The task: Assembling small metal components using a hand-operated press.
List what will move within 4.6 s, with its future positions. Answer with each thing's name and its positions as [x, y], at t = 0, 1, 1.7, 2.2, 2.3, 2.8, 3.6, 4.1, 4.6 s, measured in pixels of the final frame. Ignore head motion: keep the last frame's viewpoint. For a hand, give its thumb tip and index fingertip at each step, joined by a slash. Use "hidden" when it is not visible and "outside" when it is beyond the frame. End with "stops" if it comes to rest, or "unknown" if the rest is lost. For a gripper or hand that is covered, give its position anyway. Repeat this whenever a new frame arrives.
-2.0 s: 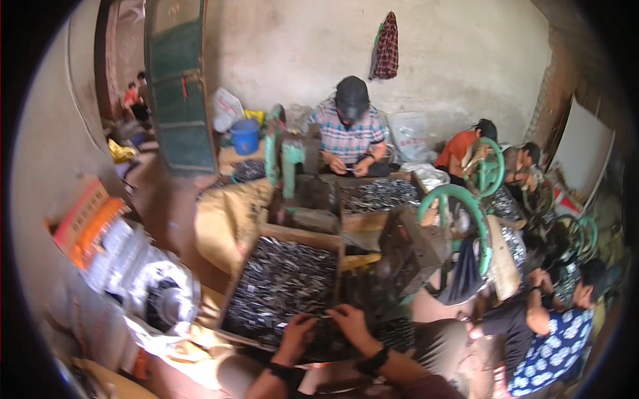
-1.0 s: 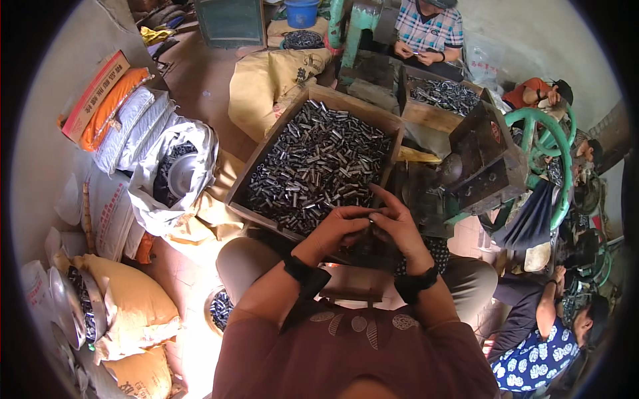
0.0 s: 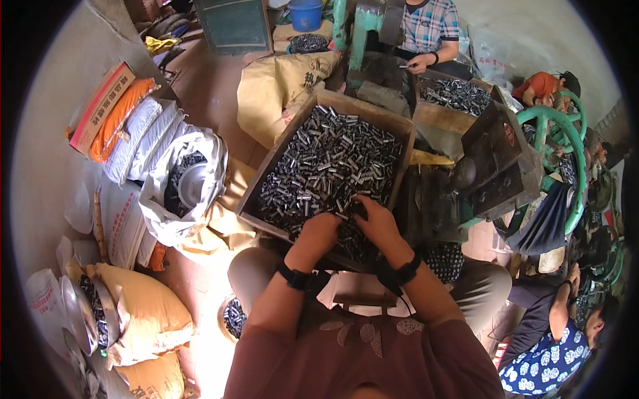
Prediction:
green press flywheel: [544, 170] [544, 170] [544, 170] [544, 170] [544, 170] [542, 179] [547, 181] stops
dark navy cloth: [542, 224] [542, 224] [542, 224] [542, 224] [542, 224] [538, 220] [550, 215] [565, 193] [543, 221]
small metal bolt and sleeve assembly: [354, 202] [375, 217] [414, 235] [426, 245] [428, 247] [414, 191] [418, 190] [416, 194] [421, 191]
left hand: [333, 230]/[336, 226] [369, 220]/[367, 216] [406, 235]/[407, 231] [420, 243]/[421, 242] [425, 246]/[424, 245] [411, 193]/[410, 190] [418, 189]/[416, 186] [412, 194]/[411, 188] [425, 191]/[423, 188]
right hand: [357, 217]/[359, 200] [386, 217]/[381, 216] [424, 233]/[420, 234] [436, 241]/[432, 242] [434, 245]/[430, 245] [535, 228]/[548, 227] [545, 224]/[554, 224] [564, 197]/[568, 194] [542, 226]/[554, 229]

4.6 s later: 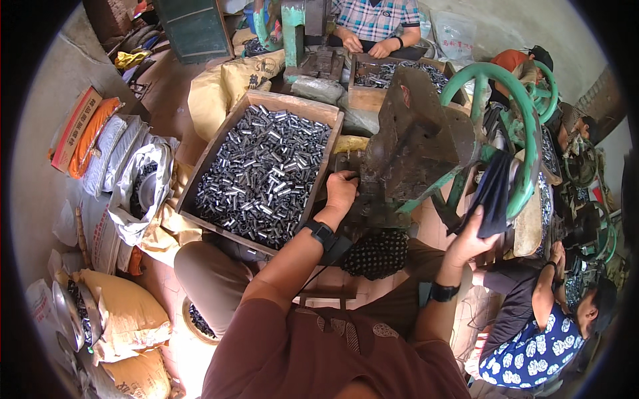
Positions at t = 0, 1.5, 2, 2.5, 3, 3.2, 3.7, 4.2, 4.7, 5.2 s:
dark navy cloth: [491, 195] [480, 202] stops
small metal bolt and sleeve assembly: hidden hidden hidden hidden hidden hidden hidden [297, 189] [296, 188] [303, 201]
left hand: [358, 178]/[357, 175] outside/[143, 373] outside/[141, 349] [276, 238]/[273, 227] [304, 192]/[302, 187] [306, 169]/[305, 169] [311, 185]/[310, 182] [285, 196]/[282, 193] [277, 194]/[276, 191] [287, 215]/[280, 210]
right hand: [490, 201]/[511, 204] [564, 331]/[590, 281] [536, 319]/[564, 266] [311, 224]/[307, 218] [314, 188]/[313, 176] unknown

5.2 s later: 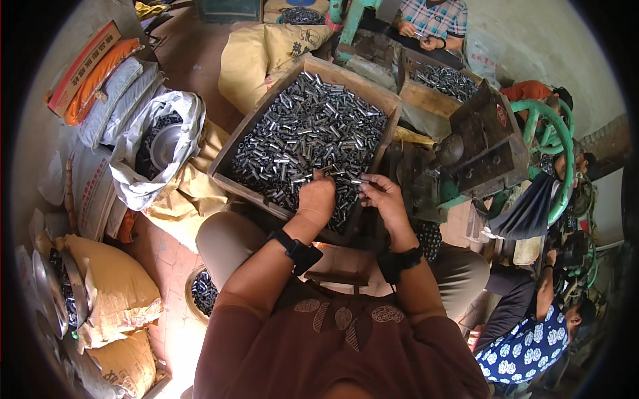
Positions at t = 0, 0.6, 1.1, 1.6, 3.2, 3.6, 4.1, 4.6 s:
small metal bolt and sleeve assembly: [359, 182] [358, 184] [356, 184] [371, 212] [362, 182] [384, 202] [422, 225] [415, 223]
left hand: [331, 193]/[325, 187] [344, 178]/[344, 175] [349, 184]/[349, 180] [370, 217]/[378, 211] [343, 174]/[344, 171] [376, 204]/[374, 200] [415, 224]/[414, 220] [409, 227]/[410, 220]
right hand: [364, 183]/[361, 179] [367, 182]/[365, 180] [366, 184]/[366, 183] [377, 213]/[373, 182] [368, 184]/[366, 181] [394, 200]/[389, 198] [433, 225]/[428, 222] [426, 225]/[423, 221]

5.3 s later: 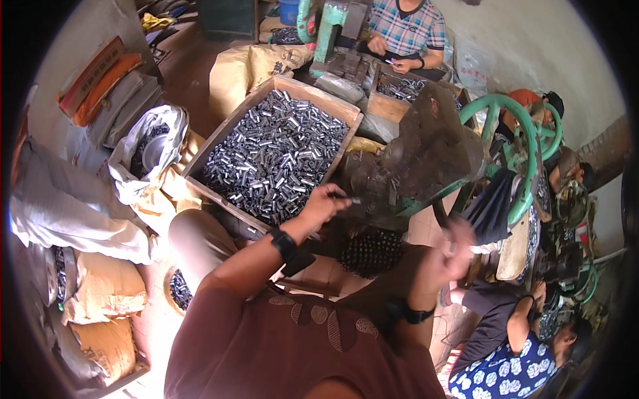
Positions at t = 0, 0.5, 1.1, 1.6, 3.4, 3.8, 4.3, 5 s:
dark navy cloth: [487, 211] [498, 207] [500, 209] [519, 180] [485, 216] stops
small metal bolt and sleeve assembly: [350, 200] [365, 178] [367, 177] [365, 179] hidden hidden hidden hidden
left hand: [349, 203]/[345, 200] [359, 179]/[361, 177] [366, 182]/[363, 178] [360, 179]/[361, 173] [301, 193]/[296, 186] [307, 189]/[308, 186] [295, 181]/[297, 181] [306, 188]/[307, 186]
right hand: [442, 230]/[453, 222] [500, 211]/[518, 215] [500, 210]/[517, 213] [520, 181]/[531, 181] [312, 185]/[316, 180] [311, 180]/[312, 176] [313, 175]/[317, 171] [325, 189]/[324, 189]

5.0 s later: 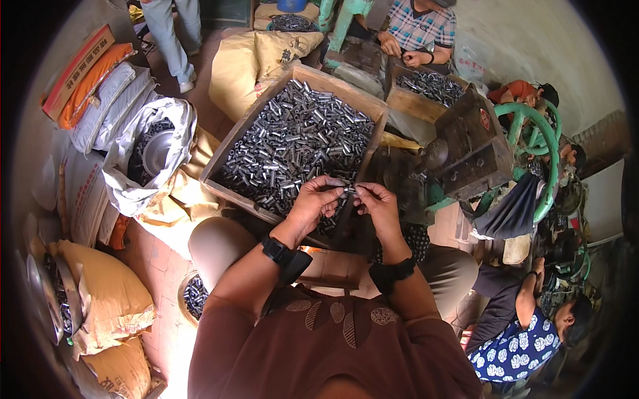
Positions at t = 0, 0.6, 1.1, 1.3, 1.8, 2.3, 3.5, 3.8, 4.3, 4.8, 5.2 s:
dark navy cloth: [507, 211] [507, 211] [507, 211] [507, 211] [507, 211] [507, 211] [507, 211] [507, 211] [507, 211] [516, 202] [533, 182]
small metal bolt and sleeve assembly: [349, 190] [369, 218] [330, 179] [326, 177] [338, 179] [384, 208] [404, 229] [403, 232] [404, 207] [386, 173] [389, 171]
left hand: [341, 189]/[341, 185] [365, 224]/[371, 215] [321, 192]/[320, 186] [320, 196]/[320, 192] [316, 201]/[317, 192] [368, 206]/[367, 203] [399, 233]/[401, 226] [400, 237]/[399, 228] [402, 207]/[401, 202] [381, 173]/[381, 171] [391, 173]/[389, 170]
right hand: [360, 188]/[357, 187] [374, 219]/[369, 188] [332, 180]/[334, 174] [331, 180]/[332, 174] [340, 185]/[340, 171] [391, 206]/[386, 203] [412, 229]/[406, 226] [408, 231]/[404, 228] [469, 230]/[471, 225] [525, 213]/[526, 209] [540, 186]/[542, 185]

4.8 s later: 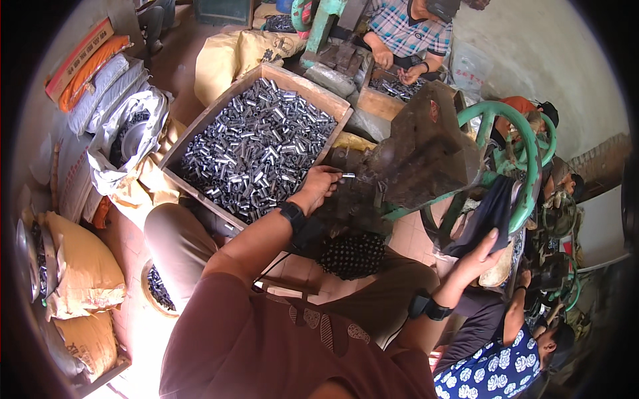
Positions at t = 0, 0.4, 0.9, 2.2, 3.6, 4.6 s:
dark navy cloth: [487, 216] [510, 194] [513, 193] [501, 205] [466, 225] [466, 225]
small metal bolt and sleeve assembly: [345, 176] [351, 174] [334, 182] [342, 175] hidden hidden
small metal bolt and sleeve assembly: hidden hidden hidden hidden [294, 182] [296, 201]
left hand: [340, 176]/[341, 174] [352, 176]/[351, 173] [332, 176]/[332, 166] [342, 176]/[341, 171] [276, 182]/[281, 180] [286, 196]/[294, 196]
right hand: [497, 230]/[500, 225] [517, 197]/[522, 198] [516, 195]/[522, 196] [501, 209]/[513, 214] [302, 184]/[303, 181] [297, 203]/[302, 182]

